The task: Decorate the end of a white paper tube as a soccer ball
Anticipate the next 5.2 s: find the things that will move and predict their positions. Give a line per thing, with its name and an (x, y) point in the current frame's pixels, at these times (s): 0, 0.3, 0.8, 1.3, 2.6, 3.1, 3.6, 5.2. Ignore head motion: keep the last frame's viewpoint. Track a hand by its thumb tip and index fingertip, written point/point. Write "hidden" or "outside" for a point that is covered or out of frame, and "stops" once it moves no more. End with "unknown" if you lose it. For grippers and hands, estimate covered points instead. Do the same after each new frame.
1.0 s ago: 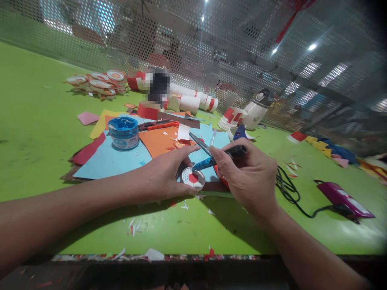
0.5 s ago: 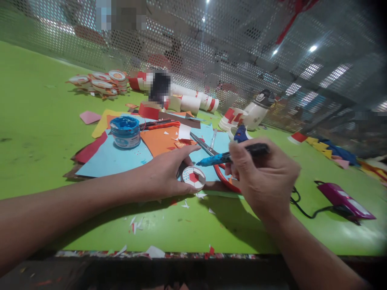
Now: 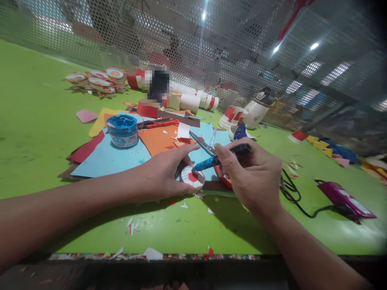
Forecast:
right hand: (215, 148)/(224, 160) (218, 146)/(225, 159) (214, 147)/(222, 158) (210, 152)/(219, 162) (212, 150)/(218, 160) (212, 149)/(219, 160) (218, 147)/(223, 162) (206, 158)/(214, 166)

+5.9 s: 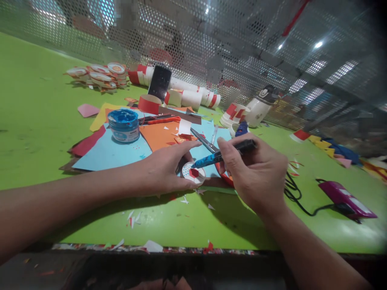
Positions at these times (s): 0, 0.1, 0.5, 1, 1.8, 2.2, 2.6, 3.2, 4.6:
black pen with blue paint-covered tip: (223, 155) (223, 155) (221, 156) (219, 157) (230, 152) (223, 155) (222, 154) (220, 155) (239, 126)
white paper tube end with soccer pattern: (193, 173) (194, 173) (194, 173) (193, 173) (193, 174) (194, 173) (194, 174) (194, 174) (193, 182)
left hand: (199, 184)/(203, 146) (199, 183)/(205, 147) (199, 184)/(205, 150) (197, 186)/(205, 149) (198, 184)/(203, 145) (197, 184)/(202, 147) (197, 184)/(203, 148) (199, 184)/(205, 150) (196, 145)/(201, 125)
right hand: (219, 143)/(225, 157) (219, 143)/(224, 157) (215, 144)/(221, 156) (211, 149)/(218, 159) (230, 136)/(233, 152) (218, 142)/(224, 156) (217, 143)/(222, 155) (211, 145)/(218, 156) (247, 113)/(245, 122)

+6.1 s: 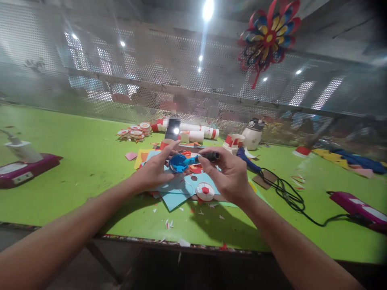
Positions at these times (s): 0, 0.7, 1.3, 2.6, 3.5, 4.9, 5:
black pen with blue paint-covered tip: (201, 158) (196, 164) (196, 164) (196, 165) (198, 164) (204, 165) (206, 163)
small jar of blue paint: (177, 164) (179, 168) (180, 169) (182, 174) (179, 171) (179, 175) (179, 175)
left hand: (178, 175)/(181, 142) (177, 178)/(183, 146) (180, 180)/(186, 147) (180, 185)/(188, 155) (178, 184)/(187, 153) (177, 188)/(188, 155) (178, 188)/(188, 156)
right hand: (200, 161)/(199, 157) (191, 164)/(191, 163) (193, 161)/(194, 164) (193, 158)/(199, 168) (200, 159)/(199, 161) (208, 156)/(207, 158) (210, 152)/(211, 156)

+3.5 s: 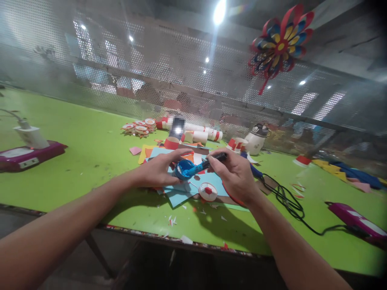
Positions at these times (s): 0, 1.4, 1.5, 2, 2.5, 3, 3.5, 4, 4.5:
black pen with blue paint-covered tip: (206, 164) (211, 165) (213, 163) (210, 164) (208, 163) (211, 160) (212, 163) (212, 167) (208, 175)
right hand: (209, 158)/(207, 161) (217, 156)/(215, 159) (219, 153)/(219, 157) (214, 151)/(217, 162) (213, 151)/(217, 163) (217, 151)/(217, 159) (219, 158)/(215, 158) (219, 163)/(214, 162) (217, 179)/(207, 175)

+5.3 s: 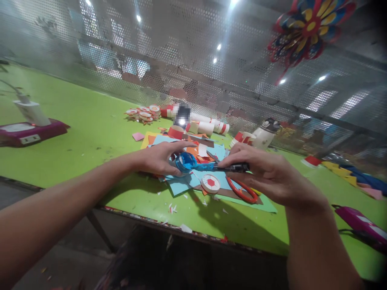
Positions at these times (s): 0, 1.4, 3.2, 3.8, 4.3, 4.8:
black pen with blue paint-covered tip: (219, 168) (248, 137) (234, 148) (232, 150) (239, 144) (241, 158)
small jar of blue paint: (184, 163) (185, 147) (165, 145) (161, 144) stops
left hand: (182, 175)/(196, 146) (185, 158)/(191, 124) (169, 152)/(169, 129) (163, 149)/(162, 126) (196, 166)/(201, 142) (210, 192)/(219, 163)
right hand: (230, 176)/(220, 170) (270, 124)/(262, 131) (249, 131)/(252, 143) (246, 130)/(248, 144) (253, 123)/(256, 139) (253, 137)/(251, 150)

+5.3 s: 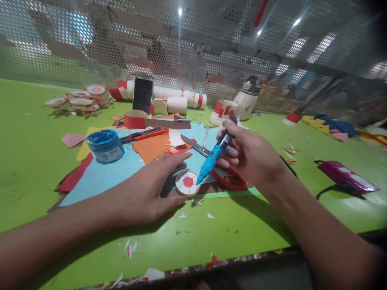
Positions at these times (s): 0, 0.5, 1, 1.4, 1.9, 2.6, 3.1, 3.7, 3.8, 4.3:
black pen with blue paint-covered tip: (216, 152) (213, 153) (214, 152) (215, 151) (216, 150) (219, 140) (218, 141) (220, 139) (224, 137) (242, 120)
left hand: (189, 196)/(194, 155) (188, 195)/(191, 153) (189, 194)/(190, 155) (189, 193)/(190, 156) (187, 193)/(189, 155) (192, 173)/(185, 163) (191, 167)/(184, 171) (188, 167)/(179, 177) (187, 167)/(178, 176) (191, 180)/(183, 191)
right hand: (225, 117)/(226, 137) (222, 119)/(227, 140) (223, 126)/(217, 139) (223, 129)/(217, 143) (224, 128)/(218, 141) (255, 105)/(236, 128) (250, 111)/(235, 128) (259, 104)/(237, 129) (262, 100)/(242, 126) (280, 89)/(260, 116)

